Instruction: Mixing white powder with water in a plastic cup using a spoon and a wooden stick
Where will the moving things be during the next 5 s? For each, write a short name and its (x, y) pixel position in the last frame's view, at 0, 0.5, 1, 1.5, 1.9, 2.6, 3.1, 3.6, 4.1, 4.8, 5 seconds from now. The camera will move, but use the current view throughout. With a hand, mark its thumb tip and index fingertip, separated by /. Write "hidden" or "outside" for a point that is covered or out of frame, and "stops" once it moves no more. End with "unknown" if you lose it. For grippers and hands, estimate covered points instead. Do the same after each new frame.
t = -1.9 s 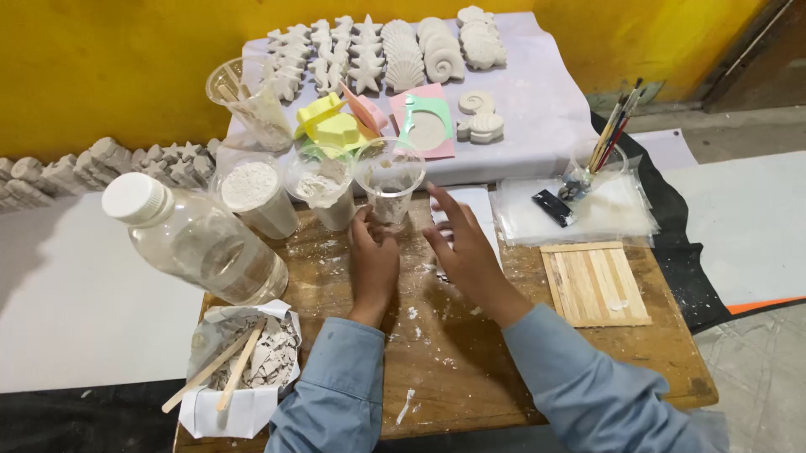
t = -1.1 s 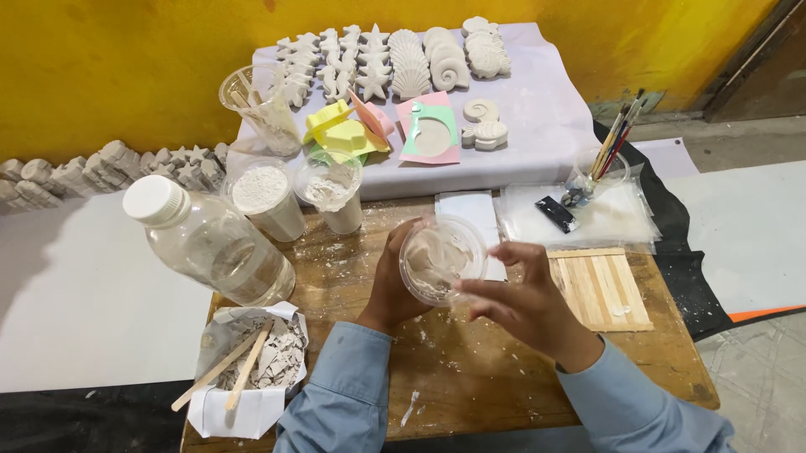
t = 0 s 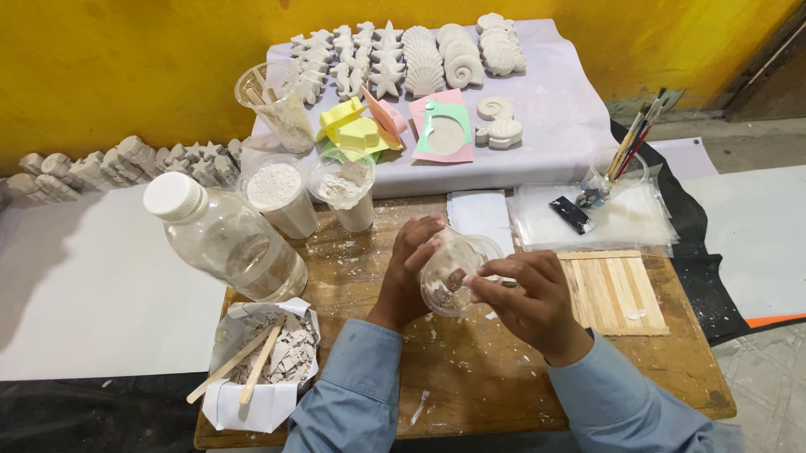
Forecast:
clear plastic mixing cup: (461, 274) (448, 248) (291, 335) (208, 330) (283, 328) (408, 232) (411, 236) (404, 245) (404, 245) (404, 245) (392, 252)
plaster-coated plastic spoon: (472, 279) (484, 245) (494, 247) (481, 253) (478, 254) (501, 215) (498, 223) (425, 301) (305, 327) stops
left hand: (468, 268)/(440, 241) (453, 261)/(414, 224) (281, 359)/(272, 317) (238, 343)/(292, 308) (248, 362)/(239, 311) (438, 258)/(374, 230) (434, 263)/(380, 236) (409, 393)/(378, 364) (400, 447)/(410, 442) (458, 285)/(374, 267) (443, 268)/(372, 244)
right hand: (469, 296)/(467, 283) (583, 247)/(568, 243) (565, 219)/(549, 225) (549, 224)/(534, 229) (548, 224)/(533, 229) (586, 211)/(567, 213) (583, 215)/(565, 214) (500, 292)/(499, 284) (342, 349)/(340, 334) (340, 215)/(327, 169) (325, 209)/(322, 197)

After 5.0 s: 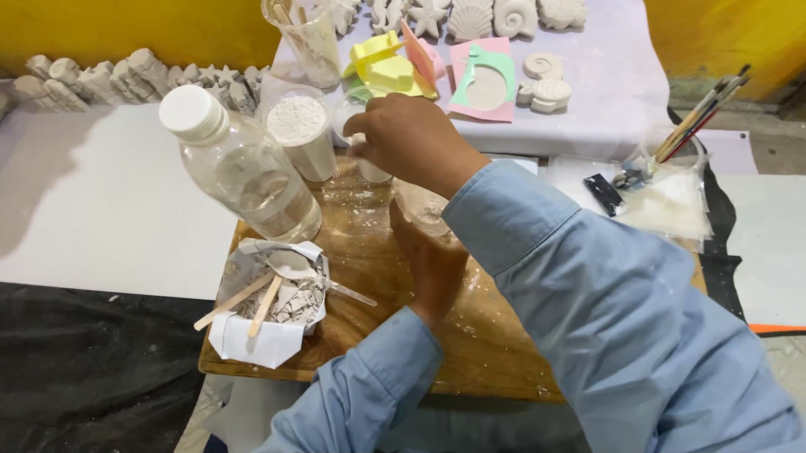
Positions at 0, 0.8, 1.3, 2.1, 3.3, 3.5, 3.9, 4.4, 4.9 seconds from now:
clear plastic mixing cup: (424, 209) (424, 172) (427, 172) (416, 171) (430, 176) (429, 175) (430, 192) (430, 180) (421, 175)
clear plastic powder spoon: (371, 123) (386, 112) (390, 107) (398, 110) (460, 153) (461, 158) (457, 197) (381, 102) (380, 125)
left hand: (467, 233)/(398, 197) (449, 201)/(382, 170) (452, 201)/(400, 173) (454, 204)/(397, 179) (463, 205)/(403, 171) (460, 205)/(399, 170) (459, 197)/(407, 175) (448, 208)/(394, 174) (449, 203)/(401, 172)
right hand: (355, 152)/(352, 137) (408, 77)/(400, 105) (418, 80)/(404, 99) (449, 77)/(429, 87) (494, 127)/(474, 133) (489, 146)/(474, 148) (478, 189)/(466, 188) (404, 84)/(399, 87) (382, 100)/(377, 112)

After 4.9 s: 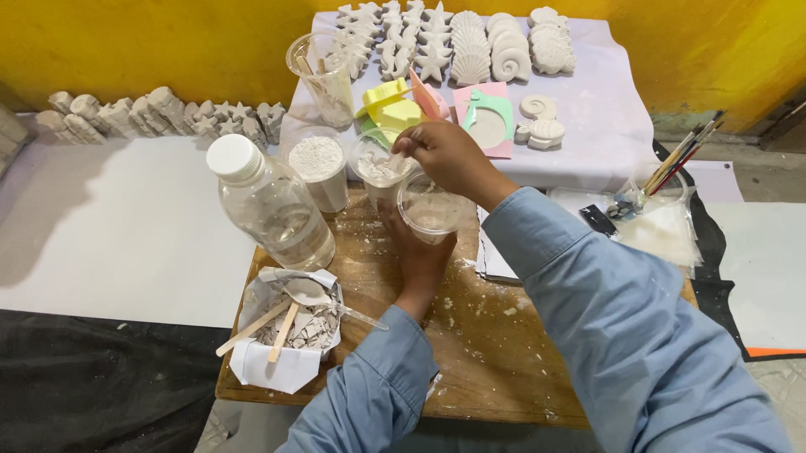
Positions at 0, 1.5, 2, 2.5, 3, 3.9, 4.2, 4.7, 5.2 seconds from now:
clear plastic powder spoon: (394, 164) (451, 166) (446, 178) (392, 160) (409, 153) (431, 153) (442, 173) (445, 171) (402, 146)
right hand: (397, 142)/(392, 152) (497, 120)/(478, 134) (473, 151)/(462, 157) (406, 149)/(403, 143) (432, 129)/(421, 139) (492, 108)/(471, 119) (488, 125)/(471, 141) (479, 126)/(464, 143) (426, 115)/(420, 121)

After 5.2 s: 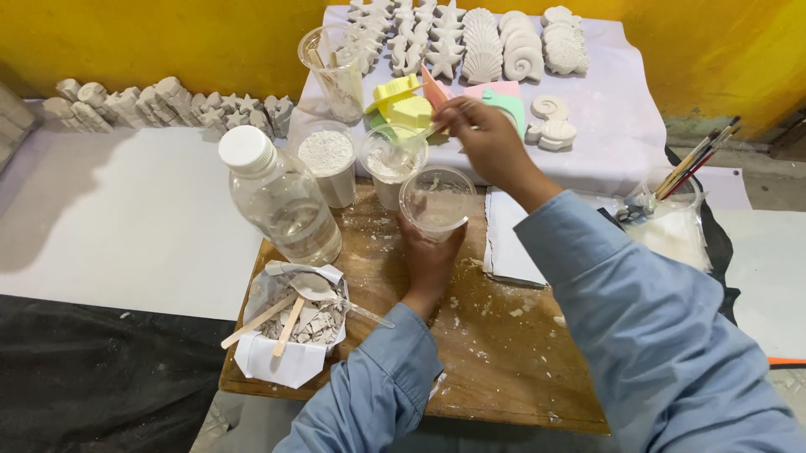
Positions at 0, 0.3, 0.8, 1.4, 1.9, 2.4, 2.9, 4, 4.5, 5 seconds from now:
clear plastic mixing cup: (437, 204) (447, 208) (477, 282) (487, 276) (485, 291) stops
clear plastic powder spoon: (416, 141) (401, 154) (415, 149) stops
clear plastic water bottle: (285, 204) (285, 204) (285, 204) (285, 204) (285, 204) (296, 201) (292, 196) (543, 436) (589, 359) (620, 304)
white bottle cap: (246, 150) (246, 150) (246, 150) (246, 150) (246, 150) (249, 144) (225, 154) outside (386, 292) (419, 283)
left hand: (470, 223)/(415, 197) (473, 227)/(422, 196) (504, 312)/(457, 250) (513, 303)/(454, 245) (440, 403)/(391, 357) (293, 153)/(238, 145) (295, 155)/(239, 142) outside/(648, 429) (397, 307)/(391, 268) (438, 280)/(436, 266)
right hand: (442, 110)/(435, 117) (404, 143)/(408, 151) (500, 157)/(498, 125) (548, 301)/(511, 251) (564, 301)/(553, 248) (549, 303)/(537, 256) (575, 291)/(563, 255) outside/(578, 366) (589, 432)/(640, 331) (611, 352)/(629, 271)

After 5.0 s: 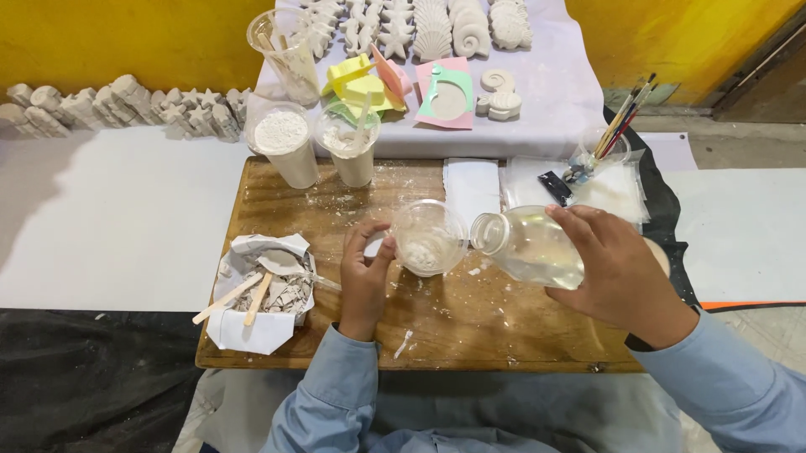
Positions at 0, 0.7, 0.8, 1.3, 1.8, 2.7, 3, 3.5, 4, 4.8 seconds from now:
clear plastic water bottle: (560, 249) (574, 231) (573, 230) (559, 224) (547, 212) (512, 348) (511, 364) (535, 417) (612, 292) (415, 136)
white bottle cap: (377, 245) (384, 250) (383, 250) (380, 249) (369, 247) (484, 318) (501, 336) (510, 399) (672, 258) (422, 76)
left hand: (391, 237)/(390, 227) (408, 245)/(400, 231) (407, 245)/(399, 231) (405, 245)/(397, 230) (384, 242)/(377, 225) (492, 349)/(508, 303) (456, 343)/(483, 324) (530, 449)/(537, 376) (397, 323)/(376, 310) (407, 342)/(413, 331)
right hand: (550, 289)/(552, 210) (559, 260)/(536, 200) (560, 255)/(534, 198) (538, 261)/(544, 184) (537, 259)/(574, 170) (501, 389)/(527, 301) (504, 418)/(531, 312) outside/(515, 339) (572, 338)/(629, 234) (401, 154)/(447, 91)

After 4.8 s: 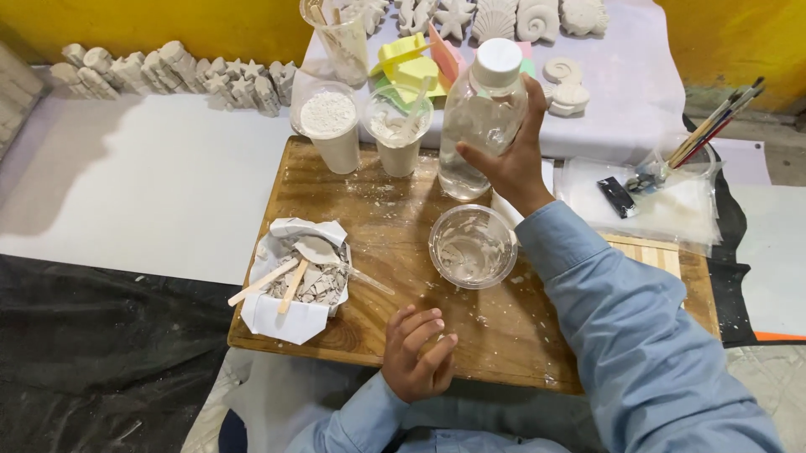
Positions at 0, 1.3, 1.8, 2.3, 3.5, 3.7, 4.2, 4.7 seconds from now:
clear plastic mixing cup: (472, 247) (472, 247) (472, 247) (472, 247) (472, 247) (485, 244) (499, 297) (495, 293)
wooden stirring stick: (292, 287) (268, 263) (415, 309) (337, 282) (502, 254) (503, 260) (501, 291) (498, 286)
left hand: (446, 348)/(453, 339) (211, 290)/(213, 283) (361, 304)/(369, 297) (301, 265)/(300, 255) (475, 317)/(407, 249) (512, 296)/(447, 212) (512, 322)/(500, 260) (508, 317)/(496, 254)
right hand: (458, 146)/(522, 79) (590, 324)/(595, 309) (470, 327)/(459, 303) (375, 310)/(372, 296) (546, 270)/(549, 261) (547, 276)/(547, 273) (511, 284)/(511, 285) (511, 284)/(511, 285)

